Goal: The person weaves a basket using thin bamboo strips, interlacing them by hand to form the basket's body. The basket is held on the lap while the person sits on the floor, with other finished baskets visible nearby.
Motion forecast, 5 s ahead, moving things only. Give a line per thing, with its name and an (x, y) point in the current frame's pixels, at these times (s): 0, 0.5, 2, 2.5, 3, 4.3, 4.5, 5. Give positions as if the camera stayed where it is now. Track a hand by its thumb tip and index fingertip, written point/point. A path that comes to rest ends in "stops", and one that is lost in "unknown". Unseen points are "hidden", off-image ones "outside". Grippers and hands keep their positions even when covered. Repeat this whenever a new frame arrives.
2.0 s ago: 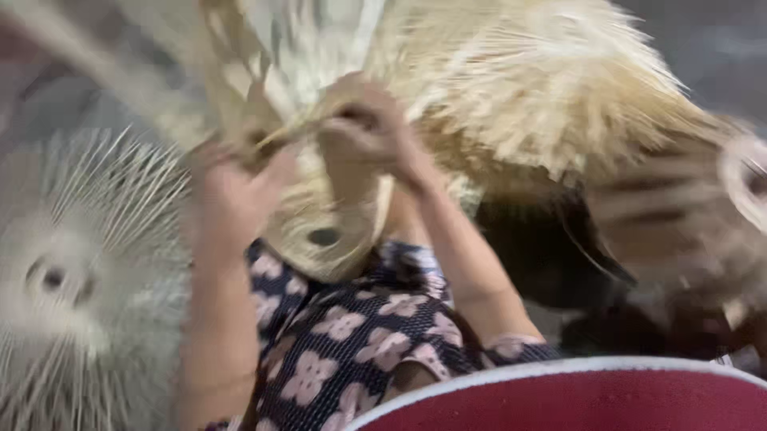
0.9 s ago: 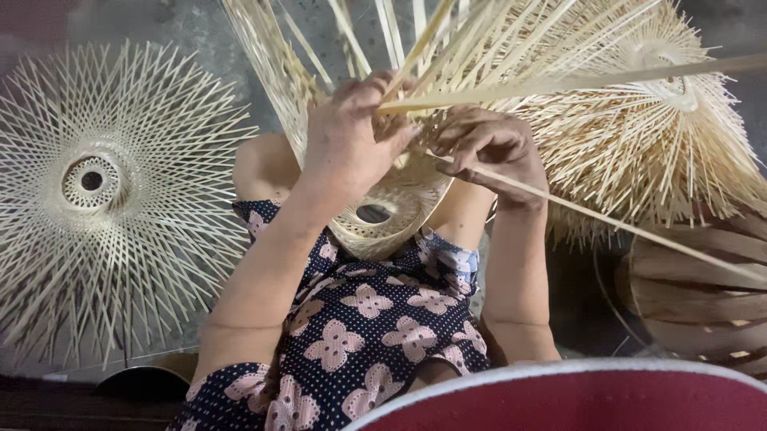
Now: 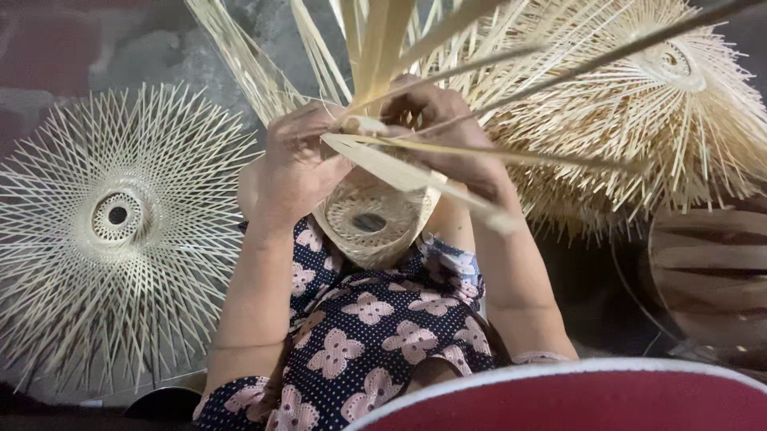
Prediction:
partly woven bamboo basket with long loose strips: (375, 165) (374, 162) (383, 161) (385, 170) (397, 145) (370, 177) (390, 169) (394, 178)
left hand: (367, 150)/(363, 132) (360, 132)/(355, 112) (368, 120)/(360, 114) (362, 143)/(348, 132) (362, 128)/(342, 116) (353, 152)/(346, 133) (345, 143)/(336, 124) (336, 140)/(321, 123)
right hand: (373, 134)/(371, 120) (447, 158)/(447, 143) (451, 98)/(457, 86) (367, 89)/(372, 66) (446, 79)/(440, 50) (339, 93)/(348, 59) (349, 110)/(362, 44) (420, 156)/(405, 140)

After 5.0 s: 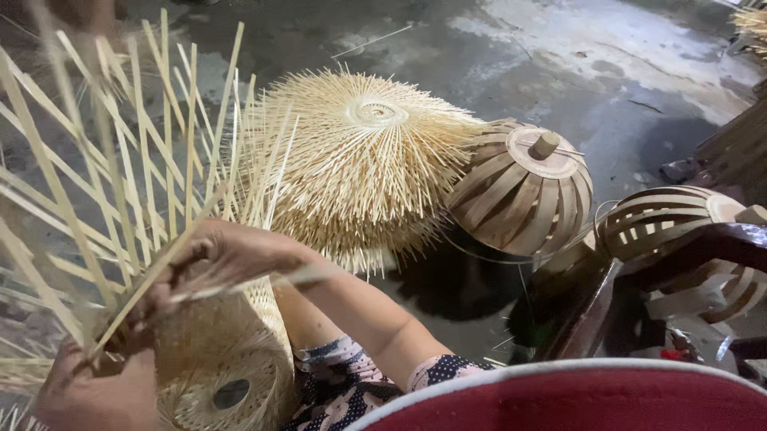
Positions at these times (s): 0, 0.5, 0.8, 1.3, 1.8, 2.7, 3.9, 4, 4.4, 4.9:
partly woven bamboo basket with long loose strips: (198, 329) (199, 339) (204, 332) (206, 323) (208, 311) (172, 337) (171, 345) (169, 344) (178, 349) (182, 340)
left hand: (133, 336)/(108, 335) (130, 341)/(105, 334) (132, 342)/(100, 339) (127, 332)/(98, 343) (159, 340)/(135, 354) (139, 326)/(127, 325) (161, 341)/(128, 314) (164, 331)/(127, 312) (172, 332)/(155, 325) (162, 327)/(149, 322)
right hand: (172, 308)/(152, 306) (105, 330)/(108, 300) (175, 319)/(149, 313) (119, 291)/(90, 277) (115, 303)/(100, 279) (141, 257)/(139, 257) (190, 320)/(183, 316) (193, 323)/(188, 319) (152, 315)/(137, 305) (155, 299)/(154, 283)

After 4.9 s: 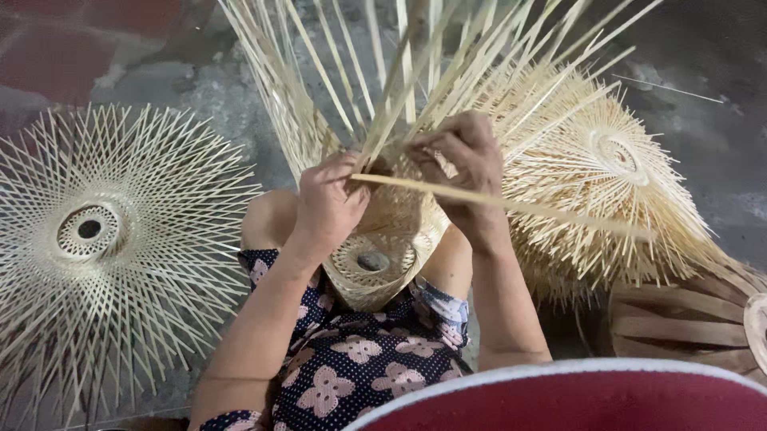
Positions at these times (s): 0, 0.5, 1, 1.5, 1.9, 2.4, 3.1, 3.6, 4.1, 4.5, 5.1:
partly woven bamboo basket with long loose strips: (383, 201) (388, 208) (404, 197) (392, 197) (378, 197) (375, 196) (380, 202) (374, 197) (373, 192) (370, 193) (396, 207)
left hand: (376, 179)/(374, 168) (372, 176)/(363, 158) (373, 172)/(358, 153) (372, 174)/(366, 158) (369, 180)/(359, 174) (364, 187)/(358, 169) (371, 198)/(372, 181) (369, 166)/(363, 143) (329, 155)/(299, 122) (309, 124)/(296, 108) (372, 142)/(376, 133)
right hand: (402, 159)/(413, 148) (419, 171)/(416, 159) (399, 151)/(403, 112) (438, 152)/(441, 141) (422, 160)/(427, 151) (396, 176)/(396, 173) (371, 149)/(371, 109) (441, 180)/(415, 162) (390, 131)/(391, 113) (393, 147)/(380, 145) (474, 167)/(463, 158)

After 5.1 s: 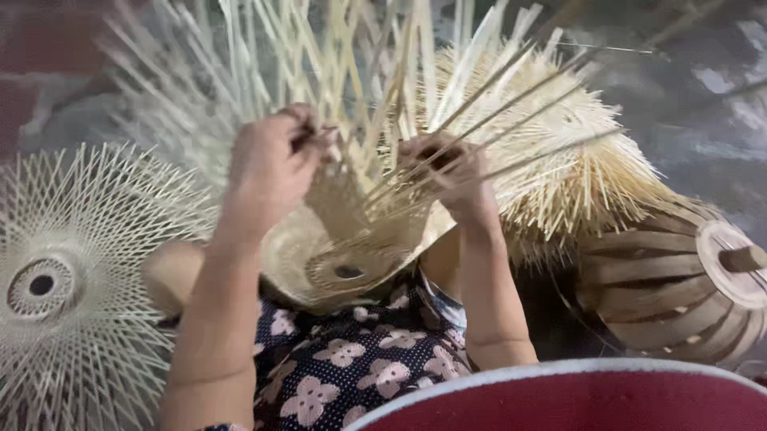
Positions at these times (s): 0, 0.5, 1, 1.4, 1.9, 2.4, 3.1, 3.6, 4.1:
partly woven bamboo basket with long loose strips: (354, 210) (350, 204) (360, 192) (360, 217) (373, 209) (371, 209) (384, 213) (365, 196) (380, 201)
left hand: (318, 149)/(321, 140) (334, 173)/(321, 144) (353, 176)/(345, 147) (341, 193)/(344, 165) (346, 214)/(343, 176) (358, 200)/(362, 177) (370, 198)/(375, 175) (369, 205)/(367, 196) (358, 211)/(366, 206)
right hand: (422, 158)/(409, 151) (421, 137)/(399, 146) (399, 120)/(392, 124) (350, 165)/(352, 149) (360, 176)/(364, 151) (364, 146)/(366, 126) (394, 187)/(392, 163) (371, 177)/(367, 160) (366, 182)/(365, 165)

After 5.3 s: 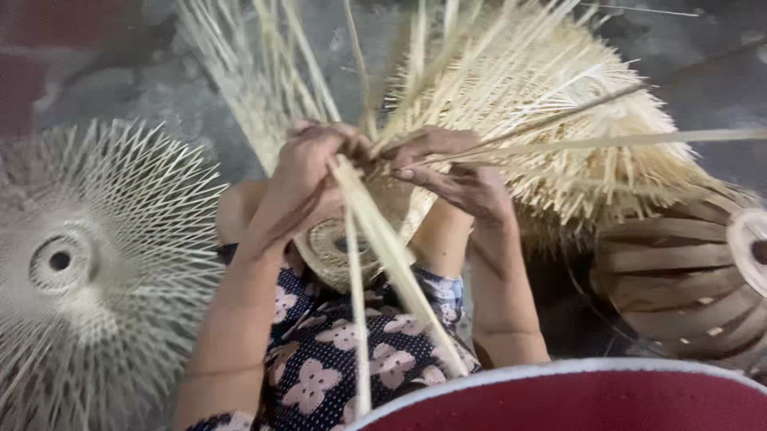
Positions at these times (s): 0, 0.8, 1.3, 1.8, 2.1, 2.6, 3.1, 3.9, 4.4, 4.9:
partly woven bamboo basket with long loose strips: (366, 186) (383, 187) (379, 197) (373, 189) (371, 196) (385, 200) (397, 203) (369, 190) (368, 191) (365, 183)
left hand: (371, 180)/(366, 162) (363, 189)/(347, 138) (354, 183)/(343, 154) (353, 175)/(356, 156) (346, 183)/(352, 160) (340, 176)/(354, 150) (353, 161)/(363, 148) (384, 173)/(369, 148) (360, 167)/(360, 174) (359, 183)/(353, 175)
right hand: (403, 176)/(398, 163) (385, 146)/(385, 119) (377, 167)/(371, 147) (350, 160)/(341, 136) (344, 165)/(340, 138) (396, 199)/(387, 188) (391, 191)/(381, 180) (430, 183)/(412, 170) (377, 152)/(379, 145) (381, 141)/(384, 155)

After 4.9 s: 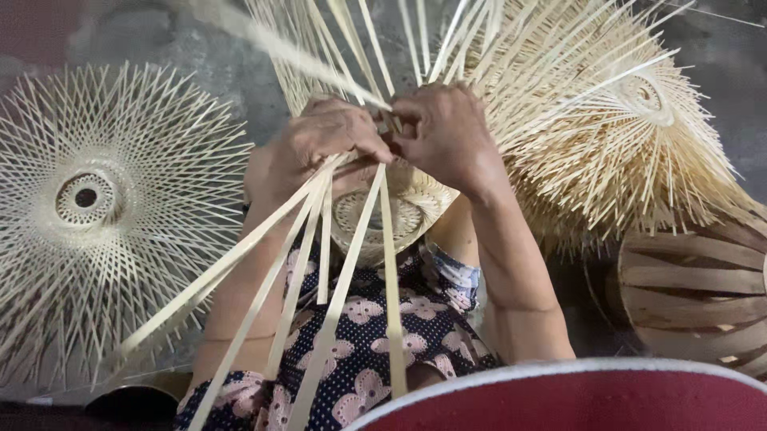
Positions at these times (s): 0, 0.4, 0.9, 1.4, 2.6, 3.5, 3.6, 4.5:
partly woven bamboo basket with long loose strips: (383, 168) (365, 172) (389, 170) (379, 177) (390, 174) (380, 175) (378, 175) (388, 179)
left hand: (380, 167)/(374, 158) (393, 150)/(391, 136) (378, 144)/(384, 142) (398, 147)/(393, 145) (382, 123)/(394, 103) (382, 129)/(394, 105) (389, 122)/(395, 102) (379, 160)/(382, 148)
right hand: (402, 127)/(403, 142) (422, 167)/(409, 156) (407, 132)/(407, 120) (400, 138)/(400, 113) (426, 181)/(419, 169) (448, 153)/(451, 145) (453, 155)/(458, 148) (400, 145)/(398, 131)

